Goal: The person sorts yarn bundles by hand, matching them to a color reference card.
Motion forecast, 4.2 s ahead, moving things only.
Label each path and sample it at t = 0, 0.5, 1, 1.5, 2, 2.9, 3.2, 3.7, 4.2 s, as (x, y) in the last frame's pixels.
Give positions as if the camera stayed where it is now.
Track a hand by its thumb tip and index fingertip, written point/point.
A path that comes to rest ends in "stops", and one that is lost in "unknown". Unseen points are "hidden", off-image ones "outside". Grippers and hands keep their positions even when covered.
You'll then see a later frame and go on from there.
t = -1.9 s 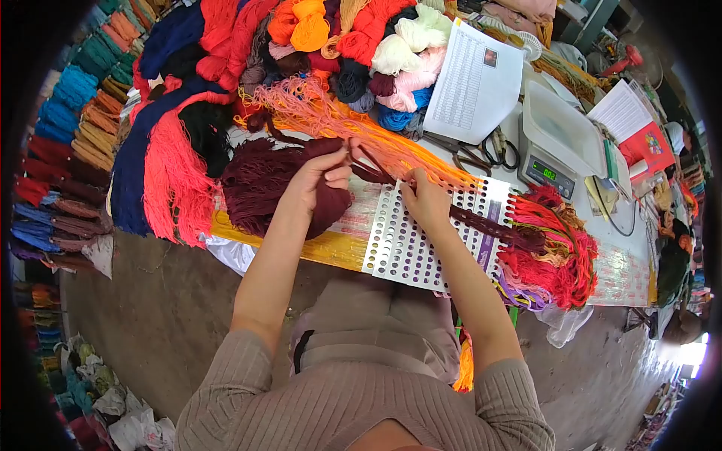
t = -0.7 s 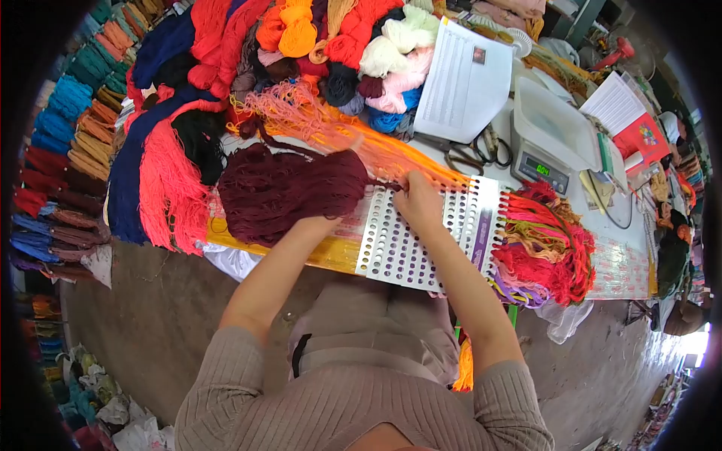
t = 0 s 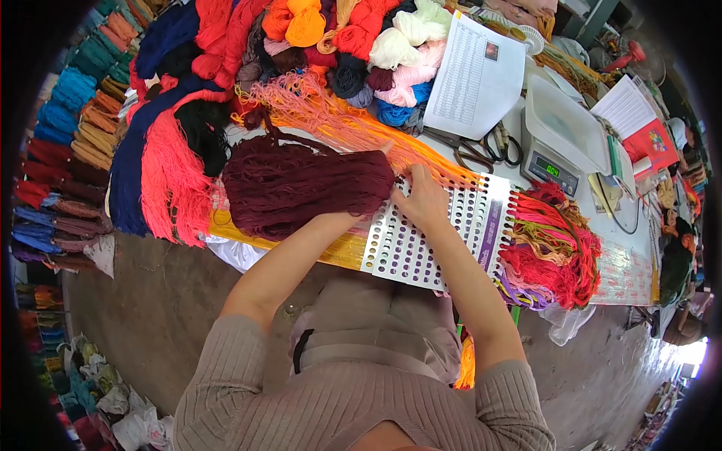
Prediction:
large maroon yarn bundle: (302, 186) (262, 164) (241, 178) (290, 195) stops
left hand: (383, 181)/(388, 146) (270, 104)/(280, 77) (293, 137)/(313, 133) (379, 184)/(404, 190) (373, 178)/(398, 184) (372, 184)/(397, 209) (385, 191)/(414, 207) (385, 193)/(407, 203) (383, 191)/(402, 201)
right hand: (396, 191)/(412, 176) (396, 192)/(412, 176) (405, 175)/(404, 172) (421, 223)/(414, 224) (430, 226)/(422, 232) (424, 242)/(413, 251) (418, 223)/(412, 226) (420, 228)/(411, 229) (431, 228)/(421, 238)

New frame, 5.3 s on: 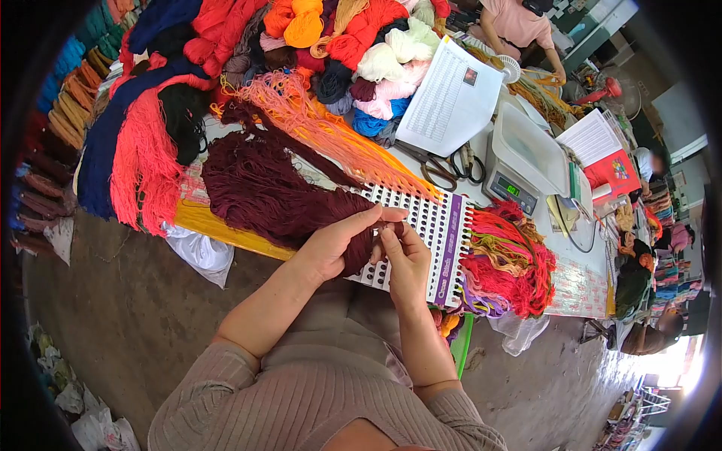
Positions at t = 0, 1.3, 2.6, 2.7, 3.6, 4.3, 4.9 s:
large maroon yarn bundle: (278, 194) (286, 193) (252, 179) (265, 182) (282, 178) (275, 180) (263, 172)
left hand: (374, 210)/(401, 217) (371, 207)/(391, 217) (349, 169)/(358, 176) (366, 188)/(372, 195) (373, 193)/(369, 202) (357, 159)/(358, 170) (342, 136)/(351, 156)
right hand: (386, 233)/(379, 232) (393, 242)/(387, 247) (408, 196)/(414, 187) (391, 193)/(393, 191) (391, 197)/(394, 189) (390, 197)/(396, 189) (384, 194)/(392, 188)

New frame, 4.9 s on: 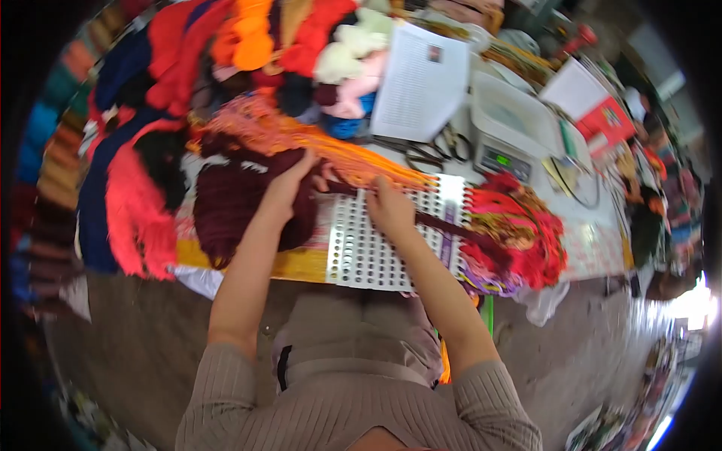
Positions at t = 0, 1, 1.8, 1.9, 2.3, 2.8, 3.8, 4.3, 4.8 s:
large maroon yarn bundle: (243, 203) (253, 203) (264, 204) (270, 202) (273, 205) (243, 195) (265, 198) (252, 195) (274, 194)
left hand: (311, 150)/(325, 166) (319, 165)/(324, 165) (348, 187)/(354, 190) (360, 196)/(362, 205) (354, 177)/(356, 190) (278, 159)/(266, 148) (334, 186)/(337, 170) (308, 180)/(302, 173) (359, 182)/(352, 170)

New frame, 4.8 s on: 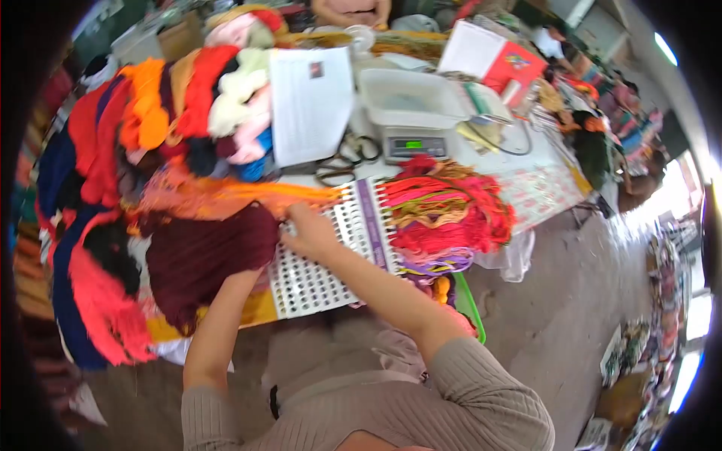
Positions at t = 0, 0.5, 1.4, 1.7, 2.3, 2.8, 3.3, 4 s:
large maroon yarn bundle: (203, 254) (161, 255) (188, 283) (180, 278) (176, 284) stops
left hand: (272, 218)/(263, 210) (137, 187)/(130, 185) (206, 236)/(215, 240) (187, 231)/(196, 233) (175, 254)/(183, 254) stops
right hand: (285, 234)/(292, 216) (286, 236)/(293, 217) (299, 273)/(295, 264) (332, 366)/(327, 351) (327, 296)/(325, 278) (327, 289)/(326, 266) (344, 276)/(351, 271) (343, 285)/(352, 276)

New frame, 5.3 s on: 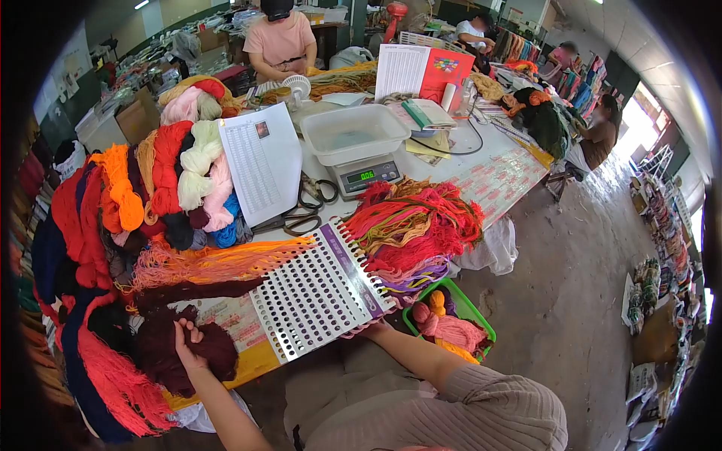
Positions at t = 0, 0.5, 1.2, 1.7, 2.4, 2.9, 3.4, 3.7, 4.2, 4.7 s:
large maroon yarn bundle: (178, 351) (182, 351) (182, 351) (182, 350) (181, 350) (181, 350) (183, 349) (179, 350) (205, 354) (204, 353)
left hand: (175, 324)/(182, 321) (174, 323)/(182, 321) (174, 323)/(182, 321) (174, 323)/(183, 321) (174, 324)/(183, 320) (174, 324)/(183, 319) (174, 323)/(182, 319) (185, 317)/(200, 319) (239, 337)/(261, 322) (229, 339)/(249, 329)
right hand: (331, 329)/(335, 321) (334, 319)/(338, 312) (330, 319)/(333, 310) (335, 318)/(336, 307) (336, 318)/(337, 307) (334, 318)/(334, 308) (335, 322)/(330, 312) (350, 386)/(338, 378) (261, 350)/(258, 342) (268, 346)/(269, 342)

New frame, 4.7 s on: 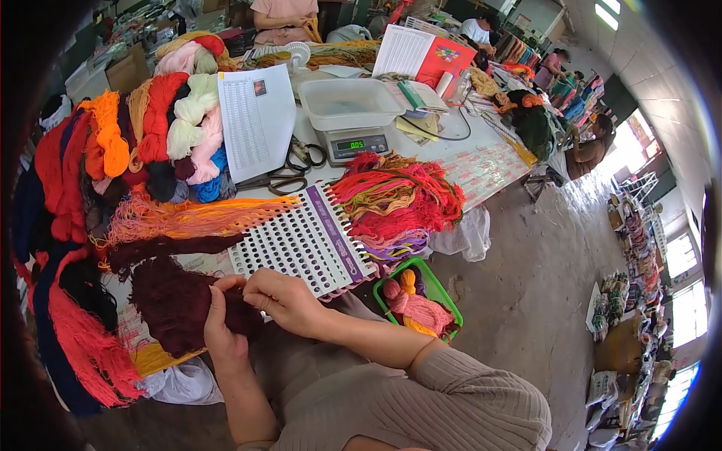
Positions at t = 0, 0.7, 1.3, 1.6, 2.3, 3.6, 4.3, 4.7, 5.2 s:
large maroon yarn bundle: (183, 304) (177, 304) (171, 319) (169, 320) (169, 317) (174, 315) stops
left hand: (210, 290)/(233, 280) (216, 284)/(234, 277) (206, 281)/(230, 274) (203, 280)/(228, 269) (205, 278)/(225, 269) (234, 269)/(259, 265) (227, 268)/(245, 264) stops
right hand: (252, 299)/(253, 294) (257, 294)/(259, 303) (266, 279)/(266, 290) (260, 290)/(260, 300) (263, 287)/(264, 298) (273, 289)/(269, 294) (277, 284)/(274, 294) (281, 278)/(279, 288) (285, 275)/(281, 284)

